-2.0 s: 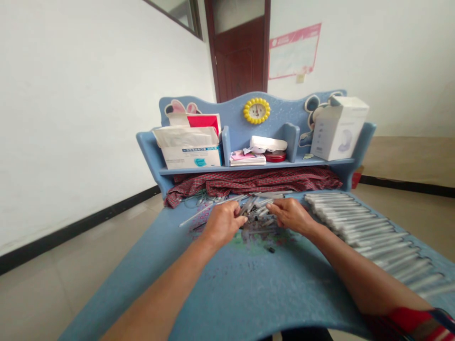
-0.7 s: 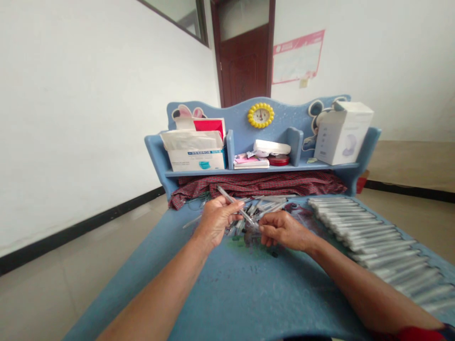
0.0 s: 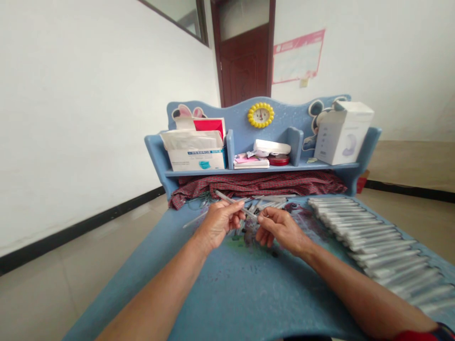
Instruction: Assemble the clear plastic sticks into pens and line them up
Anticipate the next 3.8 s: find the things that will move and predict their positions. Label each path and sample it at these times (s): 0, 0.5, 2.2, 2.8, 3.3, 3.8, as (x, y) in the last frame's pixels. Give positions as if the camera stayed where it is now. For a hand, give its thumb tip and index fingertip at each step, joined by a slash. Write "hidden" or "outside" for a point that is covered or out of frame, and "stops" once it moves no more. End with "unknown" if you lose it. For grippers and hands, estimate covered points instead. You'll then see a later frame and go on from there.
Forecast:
clear plastic pen: (237, 207) (238, 207) (269, 236) (422, 291) (424, 306) hidden
left hand: (245, 204)/(244, 209) (247, 205)/(242, 211) (263, 213)/(256, 225) (265, 222)/(257, 236) (237, 204)/(232, 213) (225, 212)/(224, 218)
right hand: (256, 218)/(259, 225) (259, 222)/(258, 226) (283, 234)/(281, 235) (411, 256)/(400, 260) (397, 255)/(373, 256) (280, 230)/(277, 231)

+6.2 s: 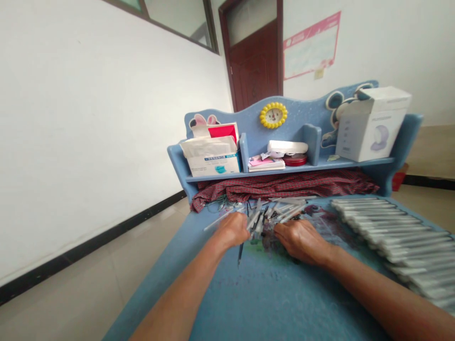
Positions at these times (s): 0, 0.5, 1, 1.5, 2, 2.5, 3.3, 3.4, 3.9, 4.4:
clear plastic pen: hidden (264, 213) (268, 213) (267, 213) (267, 212) (270, 214) (270, 217) (270, 216) (278, 219) (277, 224)
black ink refill: (240, 252) (240, 252) (288, 208) (304, 199) (302, 199) (293, 199) hidden hidden hidden hidden
small black end cap: (296, 261) (296, 261) (296, 261) (296, 261) (296, 261) (296, 261) (294, 256) (294, 246) (294, 197) (291, 199)
left hand: (243, 235)/(244, 234) (265, 225)/(263, 219) (265, 227)/(264, 223) (258, 226)/(260, 223) (260, 226)/(261, 224) (264, 228)/(265, 226) (268, 229)/(267, 225) (269, 230)/(268, 227) (275, 236)/(274, 232) (278, 240)/(277, 235)
right hand: (280, 233)/(282, 238) (271, 222)/(273, 232) (293, 199)/(296, 204) (313, 182)/(316, 186) (314, 182)/(317, 186) (303, 192)/(304, 195) (297, 257)/(296, 257) (291, 243)/(291, 244) (296, 201)/(290, 200) (293, 203)/(288, 202)

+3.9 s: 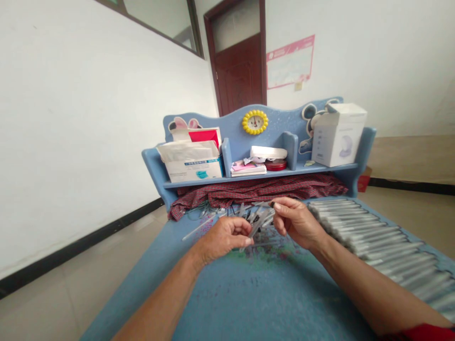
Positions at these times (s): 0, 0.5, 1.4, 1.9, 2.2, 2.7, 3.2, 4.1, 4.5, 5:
clear plastic pen: (258, 225) (257, 231) (260, 233) (259, 233) (261, 236) (260, 233) (260, 234) (260, 235) (259, 234) (261, 228)
left hand: (255, 243)/(255, 240) (257, 247)/(257, 242) (253, 252)/(252, 248) (250, 254)/(253, 249) (252, 254)/(252, 250) (248, 251)/(250, 247) (247, 252)/(251, 248) (246, 251)/(249, 249) (243, 246)/(248, 247) (251, 237)/(251, 235)
right hand: (275, 207)/(270, 206) (272, 209)/(267, 208) (271, 223)/(274, 226) (272, 220)/(275, 224) (269, 223)/(285, 236) (268, 219)/(281, 235) (268, 221)/(281, 234) (267, 225)/(279, 235) (267, 227)/(280, 236) (265, 226)/(267, 228)

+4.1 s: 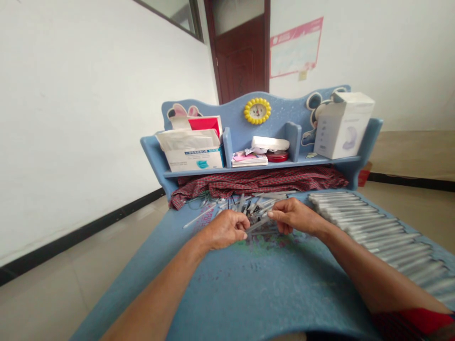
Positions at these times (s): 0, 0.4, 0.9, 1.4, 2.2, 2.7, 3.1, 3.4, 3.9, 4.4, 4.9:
clear plastic pen: (259, 224) (258, 222) (260, 216) (258, 217) (264, 209) (264, 211) (262, 211) (262, 209) (263, 210) (268, 207) (270, 207)
left hand: (245, 238)/(248, 237) (242, 234)/(247, 235) (250, 225)/(251, 223) (246, 217)/(247, 219) (244, 226)/(240, 227) (241, 226)/(240, 228) (246, 226)/(244, 226) (246, 224)/(245, 225) (251, 224)/(249, 224) (256, 217)/(256, 220) (255, 215)/(255, 219)
right hand: (267, 214)/(278, 224) (266, 216)/(279, 225) (265, 214)/(267, 217) (267, 206)/(271, 216) (270, 204)/(273, 211) (269, 204)/(272, 212) (269, 203)/(272, 212) (271, 202)/(274, 211) (272, 202)/(276, 209) (278, 200)/(280, 200) (277, 202)/(279, 202)

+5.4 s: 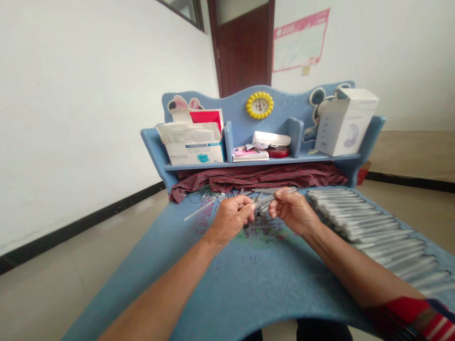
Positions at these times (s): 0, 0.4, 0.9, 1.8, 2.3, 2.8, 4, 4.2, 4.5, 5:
clear plastic pen: (269, 200) (259, 195) (312, 197) (423, 290) hidden hidden hidden hidden hidden hidden
left hand: (254, 206)/(255, 211) (249, 199)/(245, 206) (262, 207)/(254, 220) (244, 207)/(240, 216) (229, 210)/(230, 212) (239, 210)/(235, 208) (237, 211)/(237, 214) (230, 217)/(227, 222) (225, 227)/(226, 230) (226, 219)/(226, 224)
right hand: (276, 194)/(279, 196) (260, 201)/(258, 198) (324, 209)/(315, 210) (396, 239)/(373, 237) (268, 225)/(267, 225) (254, 212)/(256, 216) (264, 189)/(266, 196) (264, 190)/(266, 197) (261, 192)/(264, 200) (267, 196)/(267, 197)

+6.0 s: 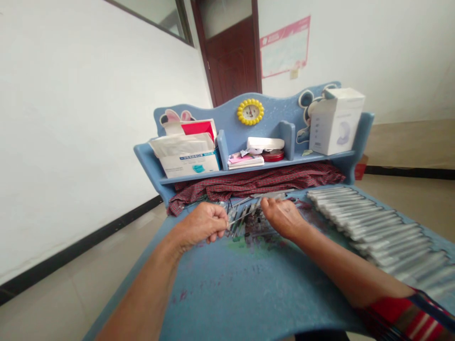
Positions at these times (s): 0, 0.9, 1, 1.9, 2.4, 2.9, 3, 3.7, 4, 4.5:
clear plastic pen: (256, 208) (259, 206) (260, 206) (252, 211) (251, 212) (251, 212) (251, 212) (251, 220) stops
left hand: (226, 229)/(227, 230) (250, 234)/(251, 232) (248, 238)/(251, 236) (248, 217)/(248, 216) (248, 217)/(249, 216) (246, 217)/(248, 213) (247, 217)/(248, 214) (246, 222)/(246, 219) stops
right hand: (271, 209)/(267, 208) (268, 208)/(268, 210) (268, 207)/(268, 209) (260, 216)/(260, 217) (260, 217)/(259, 218) (257, 219)/(256, 217) (257, 219)/(256, 217) (255, 224)/(255, 220) (256, 223)/(254, 228) (257, 225)/(260, 230)

